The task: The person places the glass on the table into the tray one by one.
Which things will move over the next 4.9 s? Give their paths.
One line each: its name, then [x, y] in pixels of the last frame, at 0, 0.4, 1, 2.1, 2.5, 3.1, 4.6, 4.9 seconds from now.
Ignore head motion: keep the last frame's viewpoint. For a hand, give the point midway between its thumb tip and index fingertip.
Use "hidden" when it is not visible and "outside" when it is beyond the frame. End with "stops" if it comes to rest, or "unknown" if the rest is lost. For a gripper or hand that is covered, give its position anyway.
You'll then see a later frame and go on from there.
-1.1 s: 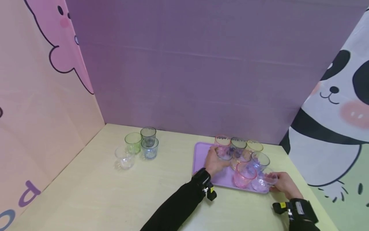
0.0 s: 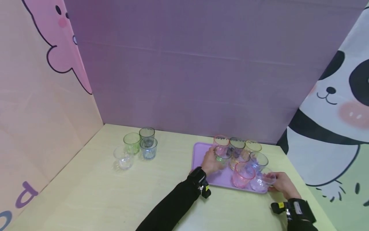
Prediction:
blue glass: [149, 150] [149, 150] [149, 150] hidden hidden [151, 148] [175, 148] [182, 150]
left hand: [220, 157] [214, 158] [204, 157] [169, 141] [158, 142] [153, 144] [178, 147] [187, 150]

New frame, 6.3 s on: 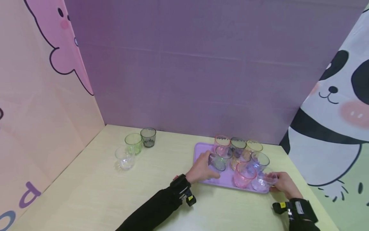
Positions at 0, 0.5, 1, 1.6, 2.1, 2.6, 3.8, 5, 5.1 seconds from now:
blue glass: [215, 166] [221, 169] [224, 170] stops
left hand: [218, 167] [224, 167] [225, 169] [226, 170] [223, 168] [209, 155] [164, 132] [155, 128] [156, 128]

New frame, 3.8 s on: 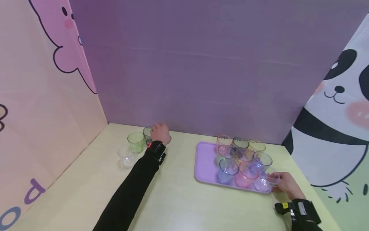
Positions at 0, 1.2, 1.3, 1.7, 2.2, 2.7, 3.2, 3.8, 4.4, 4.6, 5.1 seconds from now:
dark gray glass: [148, 135] [155, 135] [157, 135] [163, 136] [175, 137] [189, 136] [203, 138] [207, 141] stops
left hand: [166, 131] [157, 127] [158, 127] [164, 130] [177, 133] [191, 132] [206, 135] [208, 138] stops

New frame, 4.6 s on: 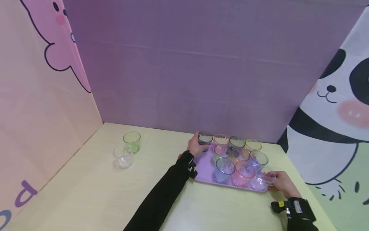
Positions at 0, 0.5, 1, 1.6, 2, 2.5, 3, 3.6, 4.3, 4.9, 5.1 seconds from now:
clear glass: [123, 156] [123, 156] [123, 156] [123, 156] [123, 156] [123, 156] [123, 156] [123, 156] [124, 155] [129, 147] [133, 147]
left hand: [206, 139] [204, 138] [203, 139] [192, 138] [183, 139] [164, 134] [145, 139] [128, 149] [128, 151] [133, 145] [138, 145]

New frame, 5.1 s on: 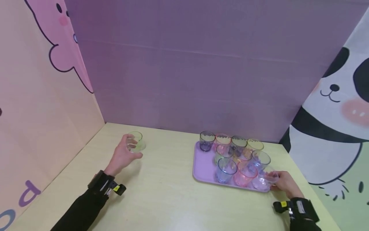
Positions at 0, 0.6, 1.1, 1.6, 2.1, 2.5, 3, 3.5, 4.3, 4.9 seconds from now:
clear glass: [135, 148] [151, 145] [168, 145] [185, 147] [199, 149] [201, 151] [204, 153] stops
left hand: [140, 145] [156, 141] [173, 141] [189, 144] [203, 148] [205, 149] [207, 150] [208, 150] [206, 151] [192, 148]

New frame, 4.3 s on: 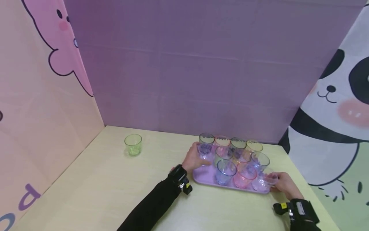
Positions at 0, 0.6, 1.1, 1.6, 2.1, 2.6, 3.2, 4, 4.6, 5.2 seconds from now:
lime green glass: [133, 145] [133, 145] [133, 145] [133, 145] [133, 145] [133, 145] [135, 144] [139, 143] [147, 144] [160, 145]
left hand: [206, 153] [192, 150] [176, 145] [163, 137] [149, 133] [137, 137] [135, 142] [143, 138] [152, 138] [166, 139]

